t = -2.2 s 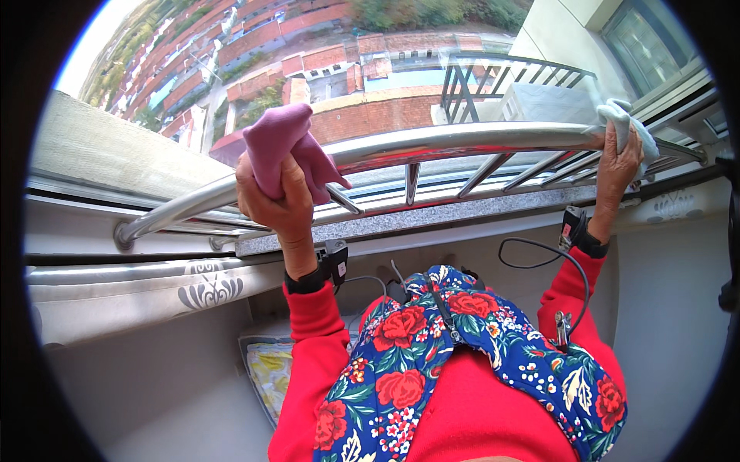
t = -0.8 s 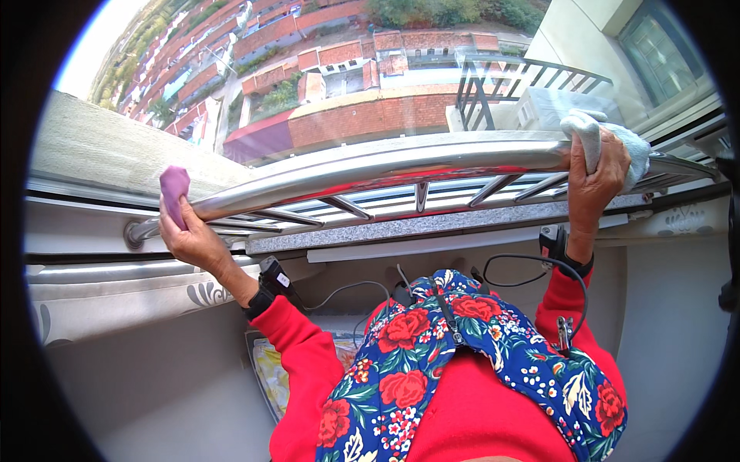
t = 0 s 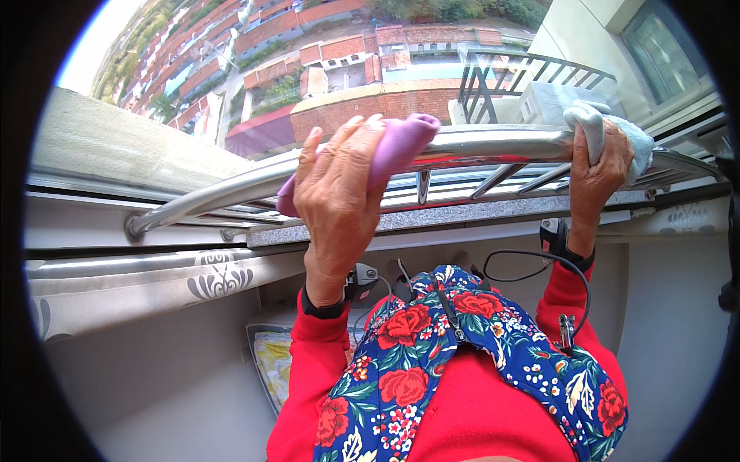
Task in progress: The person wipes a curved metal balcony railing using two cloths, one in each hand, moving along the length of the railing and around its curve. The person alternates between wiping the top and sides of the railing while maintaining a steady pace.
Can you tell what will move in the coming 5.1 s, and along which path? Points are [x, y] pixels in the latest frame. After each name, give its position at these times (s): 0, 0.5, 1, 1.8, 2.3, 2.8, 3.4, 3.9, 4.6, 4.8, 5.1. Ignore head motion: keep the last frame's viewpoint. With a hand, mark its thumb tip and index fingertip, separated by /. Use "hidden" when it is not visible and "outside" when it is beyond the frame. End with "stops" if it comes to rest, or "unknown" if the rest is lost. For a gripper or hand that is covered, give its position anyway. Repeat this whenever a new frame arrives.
purple cloth: [387, 152] [400, 178] [165, 194] [136, 211] [189, 175] [341, 142] [351, 134] [359, 131] [356, 149] [261, 146] [222, 158]
pale blue-green cloth: [610, 139] [610, 138] [610, 139] [606, 136] [607, 137] [584, 124] hidden hidden [428, 57] [495, 54] [595, 9]
left hand: [381, 161]/[380, 130] [375, 181]/[387, 154] [171, 194]/[164, 194] [133, 206]/[128, 211] [195, 178]/[185, 179] [345, 148]/[332, 128] [356, 135]/[340, 122] [363, 134]/[348, 118] [354, 161]/[346, 129] [265, 158]/[248, 137] [227, 167]/[212, 156]
right hand: [575, 124]/[592, 117] [574, 126]/[590, 118] [575, 126]/[591, 117] [568, 125]/[586, 114] [569, 123]/[587, 113] [568, 118]/[573, 103] unknown

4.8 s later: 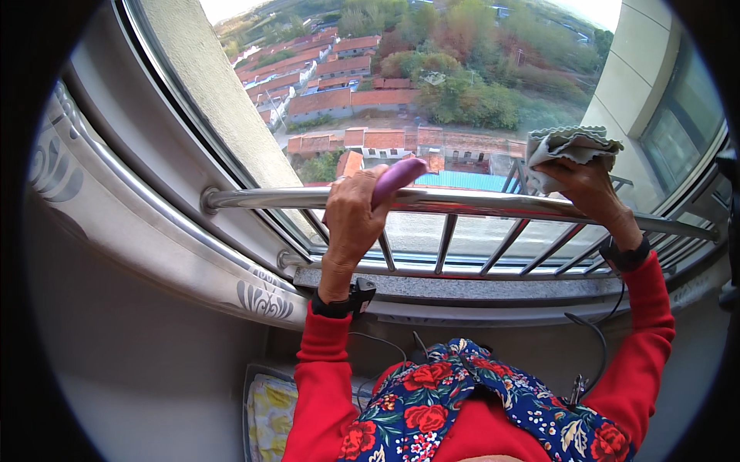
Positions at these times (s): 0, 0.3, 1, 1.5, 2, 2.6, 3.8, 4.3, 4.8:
purple cloth: [393, 180] [346, 177] [348, 173] [350, 175] [349, 175] [340, 177] [201, 115] [185, 23] [370, 24]
pale blue-green cloth: [567, 157] [626, 126] [447, 100] [504, 148] [592, 170] [495, 177] stops
left hand: [391, 192]/[385, 168] [347, 188]/[338, 172] [347, 184]/[337, 172] [348, 185]/[337, 173] [349, 185]/[337, 171] [341, 183]/[330, 173] [188, 88]/[174, 97] outside/[166, 4] [369, 28]/outside
right hand: [553, 181]/[540, 167] [613, 144]/[615, 124] [408, 139]/[389, 113] [486, 180]/[470, 162] [576, 182]/[582, 165] [467, 199]/[464, 177] [460, 204]/[458, 182] stops

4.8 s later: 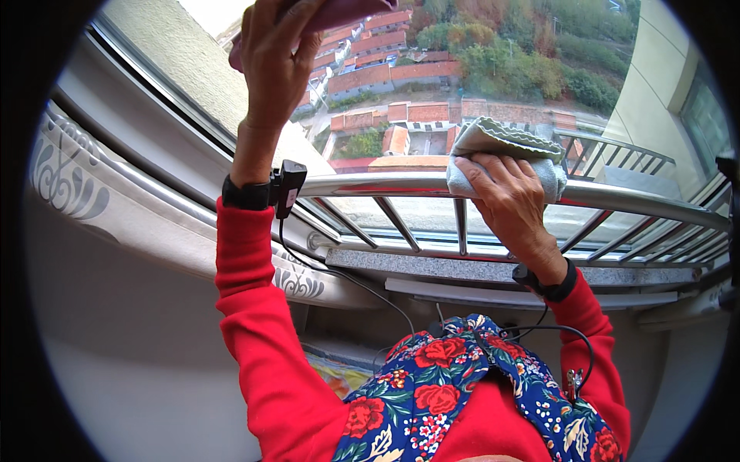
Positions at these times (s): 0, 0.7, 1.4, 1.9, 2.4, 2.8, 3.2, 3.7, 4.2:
purple cloth: [330, 14] [284, 164] [217, 42] [307, 32] [429, 131] [403, 152] [402, 148] stops
pale blue-green cloth: [506, 156] [505, 156] [506, 155] [504, 156] [510, 165] [506, 159] [611, 173] [687, 172] hidden
left hand: [331, 18]/outside [270, 167]/[278, 154] [195, 1]/[172, 3] outside [436, 152]/[452, 130] [391, 157]/[399, 144] [390, 156]/[393, 140] [396, 153]/[392, 139] [390, 151]/[389, 139]
right hand: [465, 186]/[463, 161] [467, 184]/[464, 160] [464, 184]/[463, 161] [467, 184]/[463, 160] [468, 185]/[464, 158] [473, 185]/[469, 160] [595, 173]/[600, 152] [707, 176]/[705, 175] [618, 10]/outside

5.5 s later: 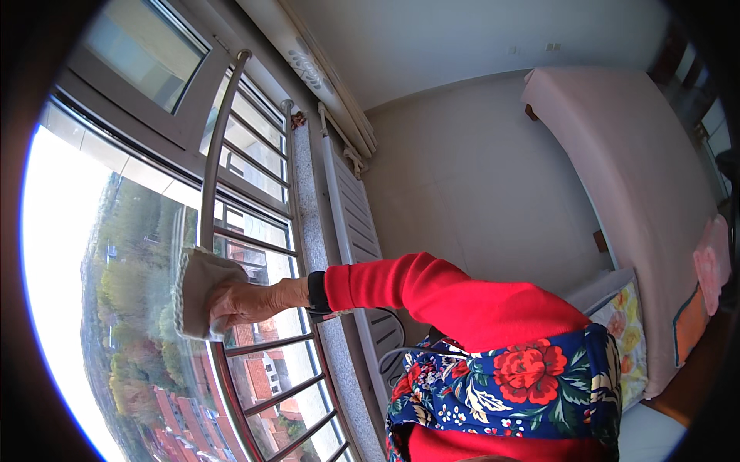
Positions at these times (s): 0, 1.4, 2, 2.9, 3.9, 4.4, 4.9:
purple cloth: hidden [180, 220] [181, 214] [178, 224] [168, 238] [171, 233] [175, 217]
pale blue-green cloth: [206, 293] [505, 228] [477, 226] [494, 217] [474, 193] hidden hidden
left hand: outside [182, 229]/[176, 237] [182, 222]/[174, 230] [178, 227]/[170, 242] [169, 238]/[163, 259] [174, 236]/[172, 250] [178, 221]/[174, 231]
right hand: [226, 334]/[220, 327] [505, 213]/[507, 220] [475, 211]/[477, 214] [500, 204]/[501, 212] [482, 182]/[483, 188] [465, 164]/[469, 173] [431, 138]/[437, 146]

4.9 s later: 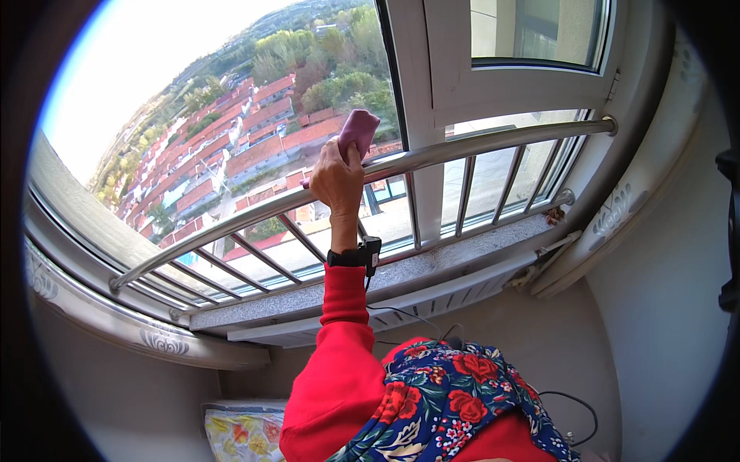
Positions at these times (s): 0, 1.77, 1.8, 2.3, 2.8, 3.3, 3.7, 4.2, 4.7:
purple cloth: [355, 136] [344, 140] [344, 140] [341, 140] [340, 139] [339, 140] [338, 140] [332, 146] [326, 147]
pale blue-green cloth: hidden outside outside outside [485, 42] outside [410, 56] [477, 107] [591, 102]
left hand: [350, 144]/[339, 142] [341, 147]/[328, 148] [340, 147]/[328, 149] [338, 145]/[325, 149] [336, 145]/[326, 149] [335, 146]/[324, 144] [334, 146]/[321, 145] [327, 151]/[315, 148] [320, 152]/[310, 149]
right hand: [546, 369]/[539, 373] [464, 18]/outside [460, 22]/outside outside [493, 63]/[470, 46] outside [402, 78]/[385, 65] [474, 126]/[459, 119] [588, 109]/[578, 97]

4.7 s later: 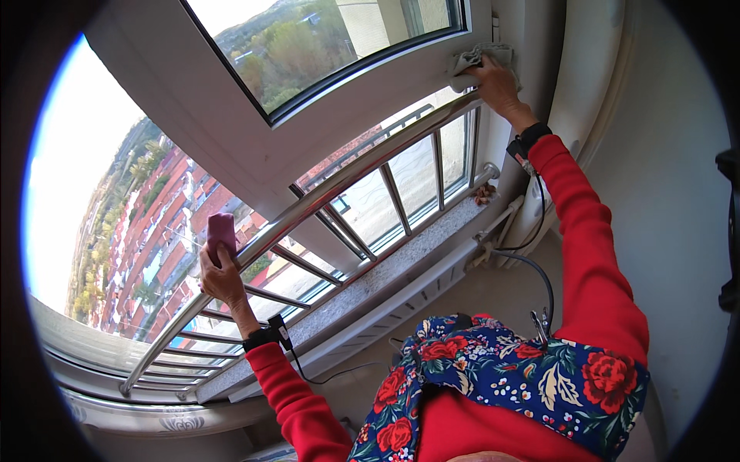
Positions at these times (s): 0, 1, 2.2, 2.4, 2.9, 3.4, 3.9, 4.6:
purple cloth: [221, 237] [228, 228] [226, 230] [225, 230] [224, 231] [240, 336] [221, 338] [190, 358]
pale blue-green cloth: [481, 67] [330, 170] [286, 212] stops
left hand: [216, 245]/[210, 244] [226, 236]/[219, 238] [225, 237]/[219, 240] [224, 237]/[218, 241] [222, 238]/[214, 240] [224, 349]/[225, 339] [212, 352]/[210, 343] [186, 377]/[182, 363]
right hand: [481, 77]/[463, 68] [336, 184]/[315, 174] [275, 242]/[251, 221] stops

